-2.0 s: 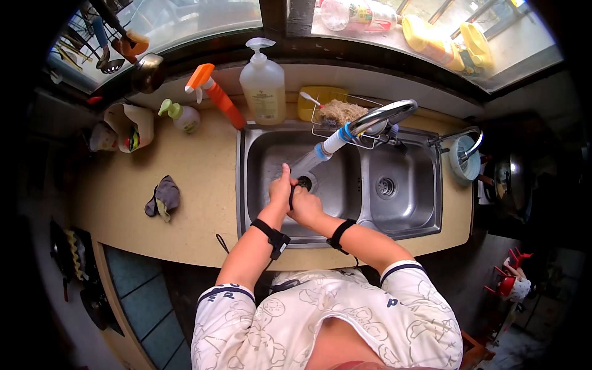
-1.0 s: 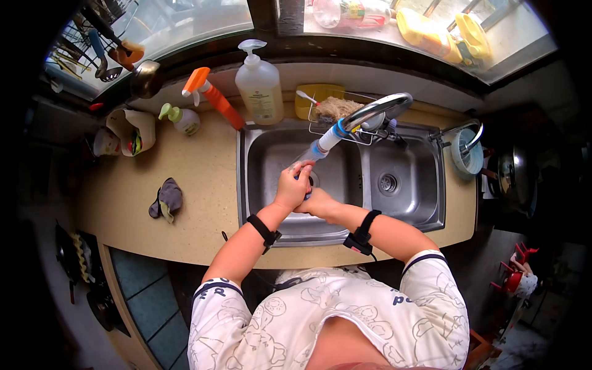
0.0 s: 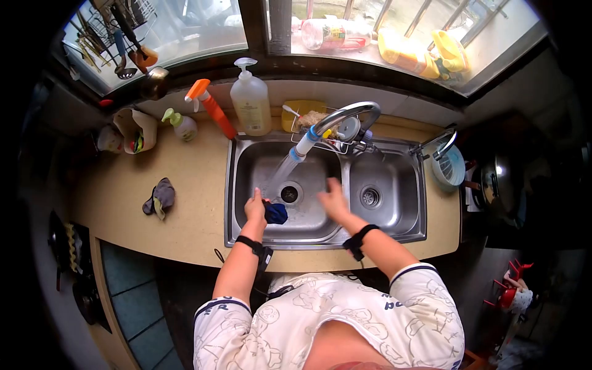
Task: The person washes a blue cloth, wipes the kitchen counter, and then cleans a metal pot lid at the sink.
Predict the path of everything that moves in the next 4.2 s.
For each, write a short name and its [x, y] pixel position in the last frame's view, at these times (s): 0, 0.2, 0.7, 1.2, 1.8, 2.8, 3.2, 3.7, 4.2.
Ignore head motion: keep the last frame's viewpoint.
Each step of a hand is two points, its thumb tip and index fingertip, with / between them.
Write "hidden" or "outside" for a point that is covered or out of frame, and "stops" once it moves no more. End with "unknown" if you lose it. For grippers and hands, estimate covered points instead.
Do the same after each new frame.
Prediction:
blue cloth: [275, 213] [268, 216] [295, 211] [298, 215] [291, 200] [198, 184] [200, 176] [192, 225] [209, 193]
grey and yellow rag: [160, 198] [160, 198] [160, 198] [160, 198] [160, 198] [160, 198] [158, 195] [150, 192] [151, 171]
left hand: [254, 185]/[260, 196] [246, 201]/[257, 205] [287, 204]/[283, 201] [251, 195]/[263, 199] [244, 217]/[244, 215] [191, 196]/[191, 194] [179, 205]/[164, 187] [146, 186]/[142, 189] [159, 186]/[149, 184]
right hand: [334, 185]/[347, 173] [374, 161]/[386, 154] [304, 212]/[304, 193] [306, 203]/[297, 205] [298, 190]/[289, 184] [201, 150]/[203, 128] [195, 174]/[207, 145] [200, 234]/[189, 223] [210, 200]/[210, 181]

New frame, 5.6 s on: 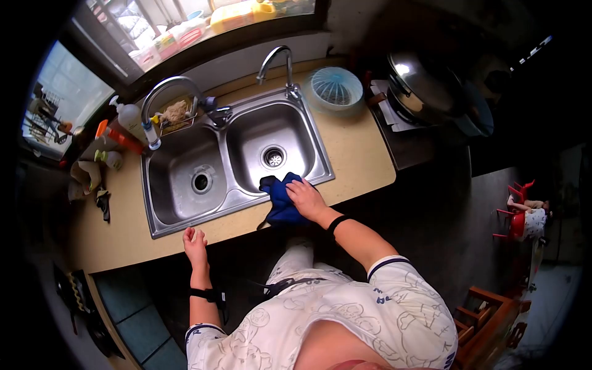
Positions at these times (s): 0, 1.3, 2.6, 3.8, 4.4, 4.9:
blue cloth: [284, 198] [345, 177] [232, 214] [228, 188] [226, 158] [253, 114]
left hand: [198, 228]/[190, 225] [281, 216]/[254, 207] [252, 247]/[237, 242] [235, 233]/[217, 223] stops
right hand: [294, 197]/[289, 187] [357, 192]/[347, 179] [242, 224]/[224, 213] [224, 188]/[224, 170] [218, 155]/[219, 136] [258, 114]/[250, 110]

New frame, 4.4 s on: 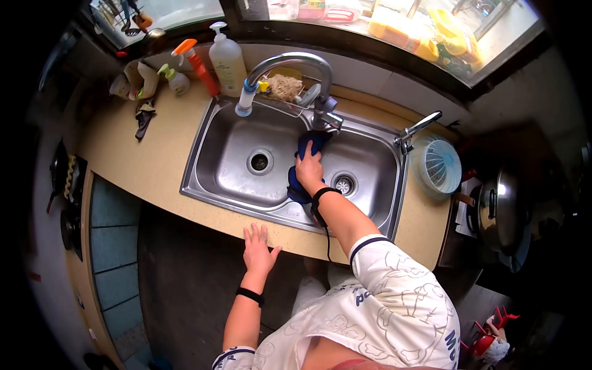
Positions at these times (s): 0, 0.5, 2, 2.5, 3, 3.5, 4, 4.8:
blue cloth: [306, 165] [357, 138] [190, 120] [176, 181] [233, 110] [301, 135] [299, 171] [378, 231]
left hand: [278, 247]/[264, 224] [280, 247]/[265, 225] [185, 213]/[169, 197] [185, 214]/[171, 198] [186, 214]/[171, 196] [187, 214]/[172, 196] [213, 207]/[197, 187] [274, 258]/[260, 234]
right hand: [300, 156]/[312, 139] [362, 142]/[356, 133] [192, 132]/[193, 116] [188, 192]/[177, 182] [237, 114]/[234, 108] [304, 144]/[306, 136] [291, 192]/[292, 181] [371, 240]/[375, 231]

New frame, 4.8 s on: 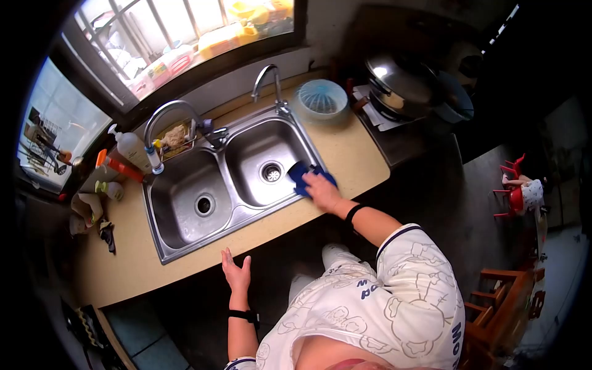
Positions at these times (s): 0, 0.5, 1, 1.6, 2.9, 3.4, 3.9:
blue cloth: [309, 179] [404, 144] [377, 153] [398, 148] [435, 128] [433, 128] [414, 140]
metal pot lid with black handle: [403, 81] [403, 81] [403, 81] [403, 81] [421, 74] [403, 64] [428, 159]
left hand: [249, 256]/[226, 246] [317, 218]/[295, 212] [356, 209]/[334, 201] [367, 199]/[346, 192] [441, 70]/[441, 57] [433, 56]/[428, 48] [427, 164]/[420, 159]
right hand: [310, 189]/[308, 181] [414, 142]/[413, 141] [388, 158]/[382, 154] [405, 157]/[398, 153] [441, 139]/[436, 130] [439, 135]/[434, 130] [423, 148]/[417, 143]

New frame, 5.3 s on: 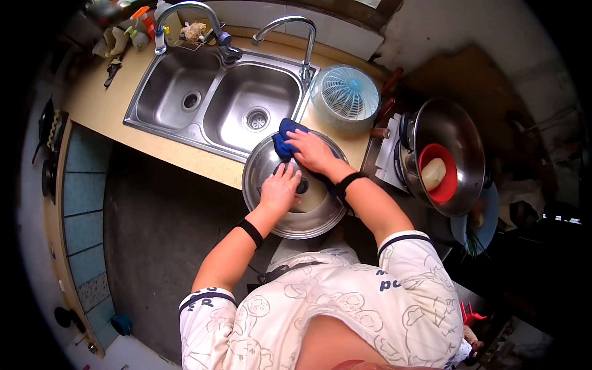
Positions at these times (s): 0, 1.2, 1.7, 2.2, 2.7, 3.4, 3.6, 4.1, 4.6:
blue cloth: [290, 138] [348, 182] [329, 143] [351, 211] [356, 183] [312, 139] [305, 128] [323, 163] [334, 171]
metal pot lid with black handle: [297, 185] [301, 183] [301, 182] [298, 181] [292, 174] [293, 169] [293, 170] [294, 174] [294, 176]
left hand: [296, 198]/[299, 169] [297, 199]/[303, 168] [297, 197]/[301, 166] [301, 187]/[295, 166] [298, 174]/[288, 160] [294, 186]/[281, 144] [293, 185]/[282, 143] [295, 194]/[285, 148] [295, 191]/[284, 148]
right hand: [295, 152]/[289, 140] [347, 206]/[349, 192] [328, 148]/[330, 138] [353, 200]/[349, 199] [378, 174]/[363, 166] [314, 158]/[307, 140] [310, 138]/[307, 124] [318, 186]/[315, 173] [334, 200]/[337, 180]

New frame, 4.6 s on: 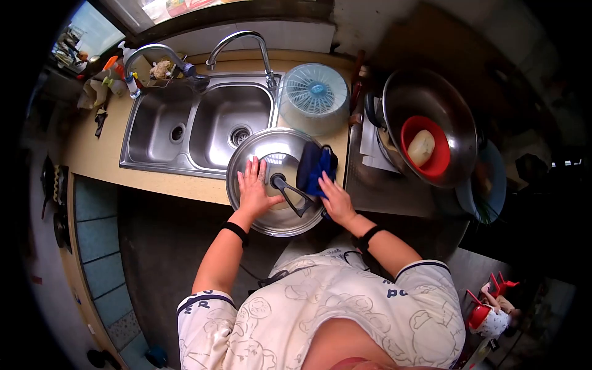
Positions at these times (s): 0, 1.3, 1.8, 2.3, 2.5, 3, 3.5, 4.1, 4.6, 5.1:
blue cloth: [316, 168] [295, 186] [307, 174] [320, 172] [324, 195] [324, 179] [332, 221] [330, 180] [291, 159] [324, 184]
left hand: [282, 197]/[262, 157] [285, 172]/[279, 154] [288, 179]/[279, 156] [287, 178]/[283, 156] [287, 178]/[283, 156] [287, 182]/[285, 160] [280, 179]/[268, 163] [279, 171]/[251, 170] [279, 188]/[267, 162] [281, 183]/[266, 161]
right hand: [324, 197]/[320, 176] [301, 210]/[290, 195] [308, 200]/[303, 178] [316, 161]/[314, 145] [324, 202]/[330, 184] [321, 161]/[320, 149] [337, 209]/[336, 208] [334, 178]/[333, 165] [291, 182]/[283, 164] [326, 195]/[325, 178]

